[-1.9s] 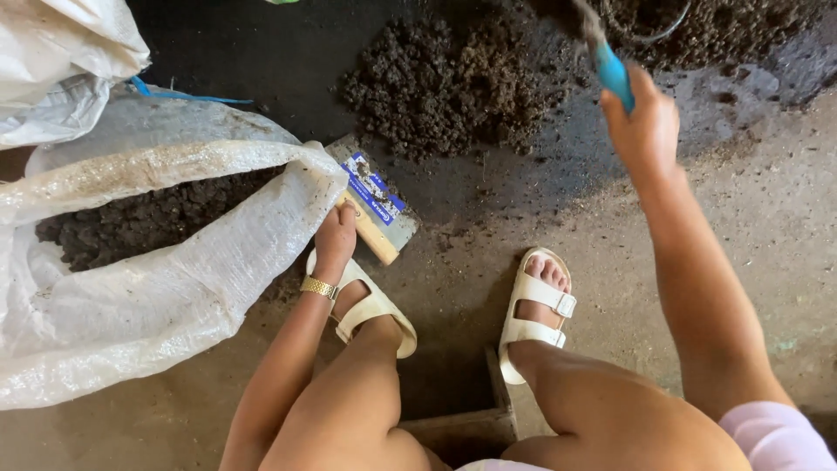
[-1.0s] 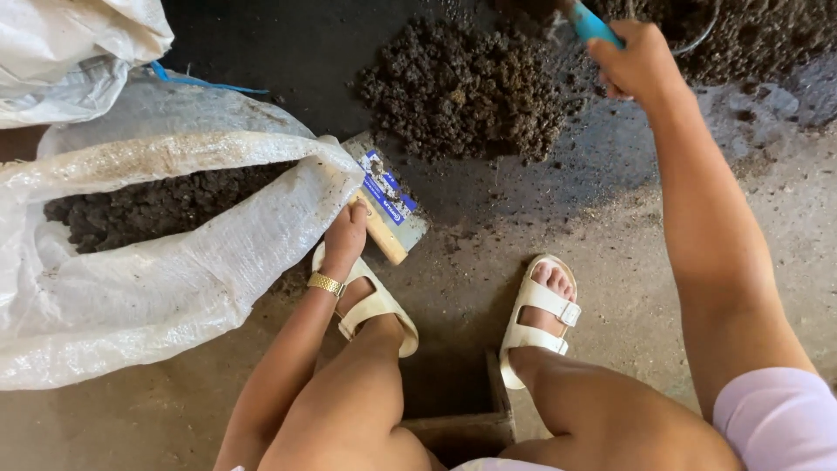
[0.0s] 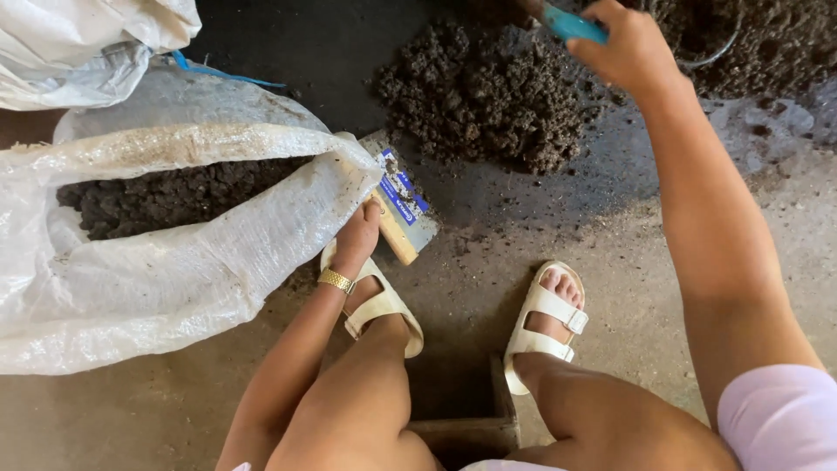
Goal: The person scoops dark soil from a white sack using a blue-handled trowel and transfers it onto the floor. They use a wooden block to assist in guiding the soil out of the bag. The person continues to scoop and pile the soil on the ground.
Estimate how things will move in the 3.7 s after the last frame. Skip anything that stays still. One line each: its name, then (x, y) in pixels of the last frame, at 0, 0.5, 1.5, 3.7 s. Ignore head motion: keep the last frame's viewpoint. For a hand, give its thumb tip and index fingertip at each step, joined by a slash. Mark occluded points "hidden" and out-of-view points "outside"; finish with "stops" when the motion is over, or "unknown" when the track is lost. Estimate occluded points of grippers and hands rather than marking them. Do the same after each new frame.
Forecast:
blue-handled trowel: (543, 13) (482, 73) (560, 91) (419, 86)
wooden-handled scraper with blue label: (396, 200) (398, 199) (400, 208) (389, 228)
left hand: (375, 201)/(374, 221) (377, 199)/(375, 223) (380, 204)/(373, 227) (365, 220)/(366, 244)
right hand: (577, 46)/(587, 14) (546, 92)/(542, 70) (620, 135)/(633, 101) (486, 95)/(460, 62)

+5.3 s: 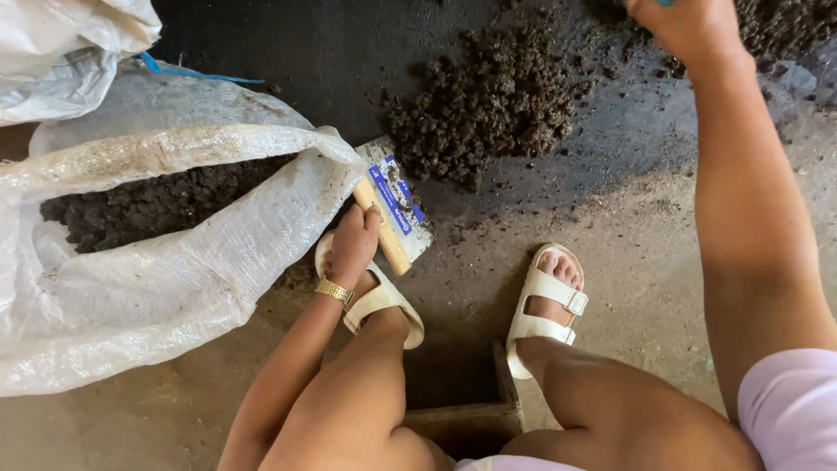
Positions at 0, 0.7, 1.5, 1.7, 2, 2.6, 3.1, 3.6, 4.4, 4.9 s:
blue-handled trowel: (662, 3) (598, 107) outside (550, 2) (565, 74) (591, 141) (589, 155) (552, 229) (551, 211) (531, 176)
wooden-handled scraper with blue label: (391, 207) (391, 205) (390, 205) (391, 205) (389, 206) (389, 221) (385, 230) (409, 180) (423, 185) (437, 199)
left hand: (374, 207)/(369, 228) (375, 206)/(371, 225) (373, 205)/(369, 226) (372, 207)/(370, 226) (372, 207)/(368, 229) (365, 215)/(364, 237) (367, 232)/(369, 252) (375, 184)/(378, 186) (395, 183)/(401, 192) (412, 191)/(417, 202)
right hand: (631, 3)/outside (647, 166)/(664, 127) (565, 22)/outside (546, 16)/outside (628, 123)/(625, 76) (631, 207)/(643, 175) (621, 232)/(628, 199) (602, 282)/(611, 248) (608, 269)/(618, 237) (576, 239)/(585, 210)

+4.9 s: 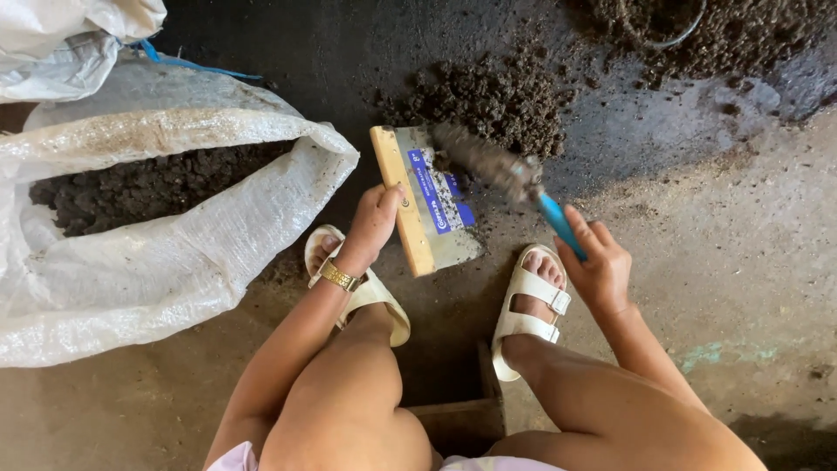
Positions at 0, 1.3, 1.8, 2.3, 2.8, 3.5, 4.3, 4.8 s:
blue-handled trowel: (518, 179) (571, 161) (583, 185) (586, 170) (574, 167) (570, 164) (607, 163) (603, 157)
wooden-handled scraper with blue label: (428, 199) (431, 189) (435, 207) (400, 225) (378, 238) (378, 241) (391, 229) (391, 229)
left hand: (403, 190)/(408, 201) (407, 228)/(394, 230) (415, 209)/(415, 204) (383, 239)/(359, 260) (368, 255)/(372, 255) (369, 255)/(373, 261) (339, 270)/(349, 281) (213, 386)/(230, 371)
right hand: (560, 241)/(568, 212) (593, 242)/(613, 210) (634, 259)/(650, 222) (623, 243)/(634, 213) (608, 238)/(613, 210) (604, 235)/(610, 207) (622, 221)/(618, 218) (611, 199)/(617, 197)

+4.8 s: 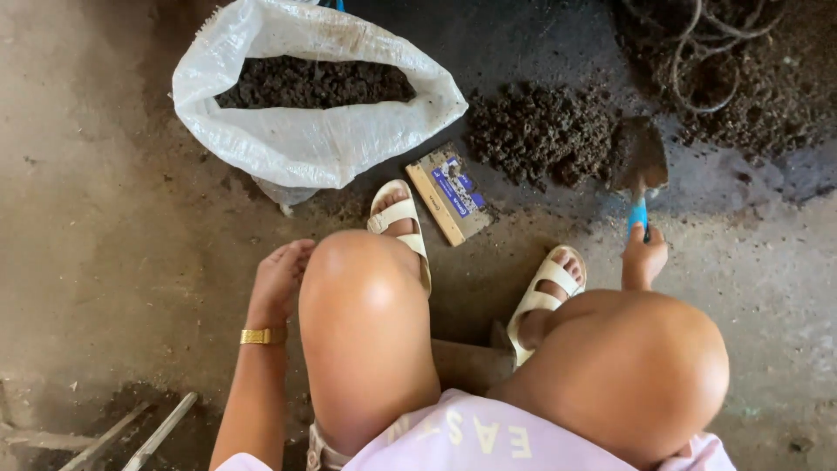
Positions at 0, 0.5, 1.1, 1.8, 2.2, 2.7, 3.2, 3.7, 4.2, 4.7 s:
open white woven sack of soil: (314, 102) (314, 102) (314, 102) (327, 101) (303, 92) (324, 97) (321, 86) (305, 100) (276, 100) (273, 106)
left hand: (297, 245)/(310, 241) (174, 163)/(182, 159) (210, 93)/(190, 110) (205, 42)/(218, 76) (186, 25)/(214, 54) (208, 4)/(218, 39) (214, 62)/(218, 86) (117, 65)/(110, 58) (38, 134)/(45, 99) (36, 185)/(56, 168)
right hand: (637, 220)/(641, 222) (697, 179)/(706, 168) (398, 180)/(394, 133) (400, 98)/(405, 113) (373, 35)/(384, 72) (365, 123)/(385, 158) (344, 120)/(372, 150) (406, 150)/(412, 171) (440, 238)/(463, 222) (444, 235)/(462, 219)

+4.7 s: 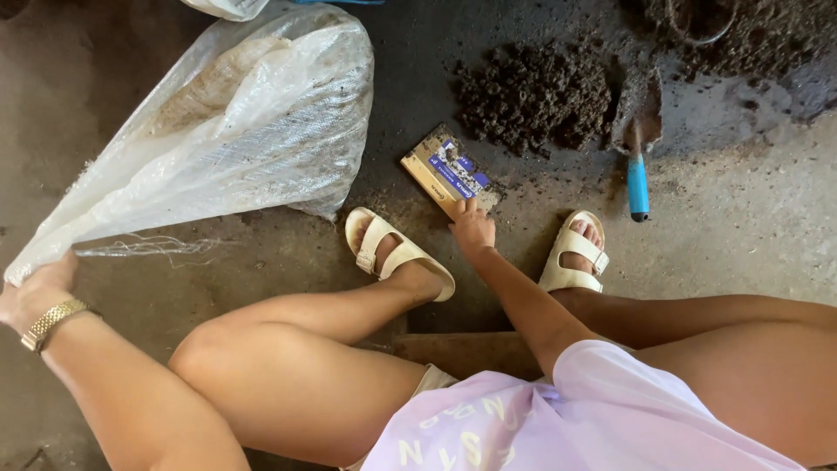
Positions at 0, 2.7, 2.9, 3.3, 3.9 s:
wooden-handled scraper with blue label: (451, 174) (476, 193) (467, 222) (462, 229) (423, 240)
open white woven sack of soil: (242, 128) (260, 163) (283, 195) (284, 197) (269, 161)
left hand: (15, 279)/(30, 253) outside (31, 206)/(37, 204) (44, 227)/(47, 231) outside/(28, 189)
right hand: (448, 227)/(463, 207) (494, 215)/(510, 211) (487, 237)/(496, 225) (472, 239)/(478, 248) (412, 254)/(419, 259)

